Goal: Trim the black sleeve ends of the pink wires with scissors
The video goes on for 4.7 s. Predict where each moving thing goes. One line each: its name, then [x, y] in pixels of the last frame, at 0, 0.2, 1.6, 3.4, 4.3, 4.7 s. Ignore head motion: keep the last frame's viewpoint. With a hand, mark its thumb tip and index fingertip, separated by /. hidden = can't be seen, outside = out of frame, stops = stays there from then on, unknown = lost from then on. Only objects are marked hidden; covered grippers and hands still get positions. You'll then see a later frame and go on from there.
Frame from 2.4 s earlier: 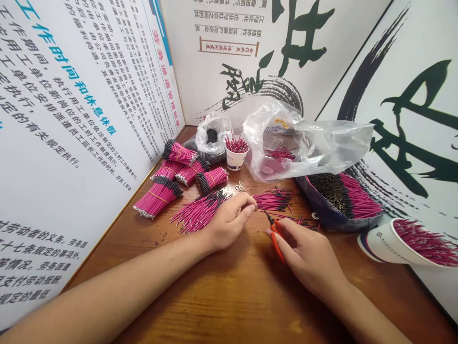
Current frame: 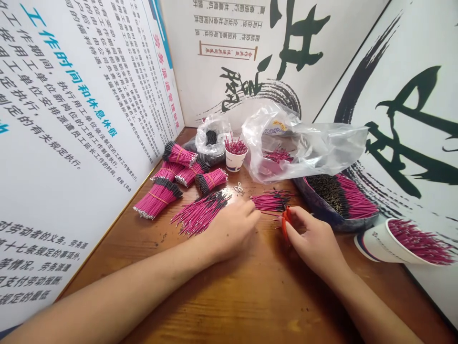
orange-handled scissors: [286, 217] [291, 213] [286, 219] [288, 223] [273, 229] [272, 229]
small bunch of pink wires: hidden hidden hidden [272, 221] [256, 207] [255, 207]
left hand: [251, 225]/[253, 227] [254, 231]/[253, 229] [263, 256]/[279, 244] [266, 231]/[269, 233] [252, 206]/[256, 213] [252, 207]/[255, 212]
right hand: [282, 220]/[282, 222] [287, 217]/[287, 214] [290, 223]/[289, 223] [269, 230]/[276, 231] [269, 234]/[277, 243] [269, 235]/[276, 245]

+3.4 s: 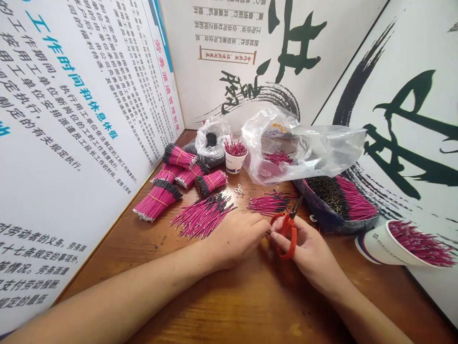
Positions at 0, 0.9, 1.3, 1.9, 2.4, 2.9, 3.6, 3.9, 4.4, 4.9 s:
orange-handled scissors: [288, 225] [273, 231] stops
small bunch of pink wires: [272, 223] [256, 209] stops
left hand: [266, 233]/[269, 235] [252, 208]/[256, 214] stops
right hand: [269, 232]/[276, 233] [270, 236]/[277, 245] [269, 237]/[277, 247] [270, 237]/[279, 248] [269, 236]/[280, 248] [269, 238]/[279, 249] [271, 236]/[282, 248] [269, 237]/[280, 249] [269, 238]/[276, 248] [270, 235]/[275, 244]

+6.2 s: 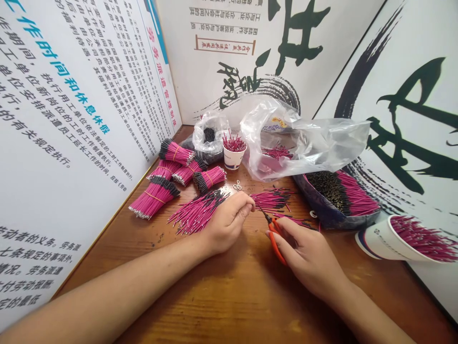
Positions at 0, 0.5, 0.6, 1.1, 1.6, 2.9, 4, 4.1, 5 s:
orange-handled scissors: [272, 226] [270, 228] [270, 228] [270, 228] [273, 226] [271, 228] [271, 229] [275, 225] [286, 213]
left hand: [251, 205]/[254, 216] [251, 205]/[255, 210] [251, 205]/[254, 212] [251, 205]/[253, 213] [251, 204]/[253, 214] [250, 205]/[252, 214] [249, 205]/[251, 216] [257, 216]/[259, 224] [249, 224]/[246, 219]
right hand: [270, 232]/[274, 240] [269, 235]/[272, 241] [269, 235]/[273, 241] [270, 235]/[272, 241] [270, 232]/[272, 237] [269, 235]/[273, 241] [270, 234]/[272, 240] [273, 231]/[276, 239] [289, 220]/[285, 213]

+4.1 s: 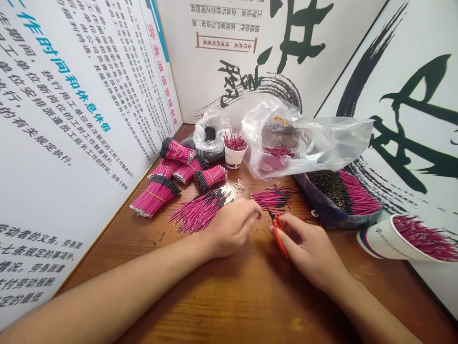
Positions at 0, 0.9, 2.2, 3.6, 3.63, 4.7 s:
orange-handled scissors: [276, 224] [287, 212] [276, 220] [274, 224] stops
left hand: [258, 215]/[260, 223] [250, 222]/[247, 218] [268, 232]/[267, 232] [252, 202]/[256, 208] stops
right hand: [274, 230]/[277, 238] [291, 219]/[287, 212] [269, 234]/[269, 230] [274, 231]/[276, 234] [273, 231]/[276, 234] [271, 231]/[278, 241]

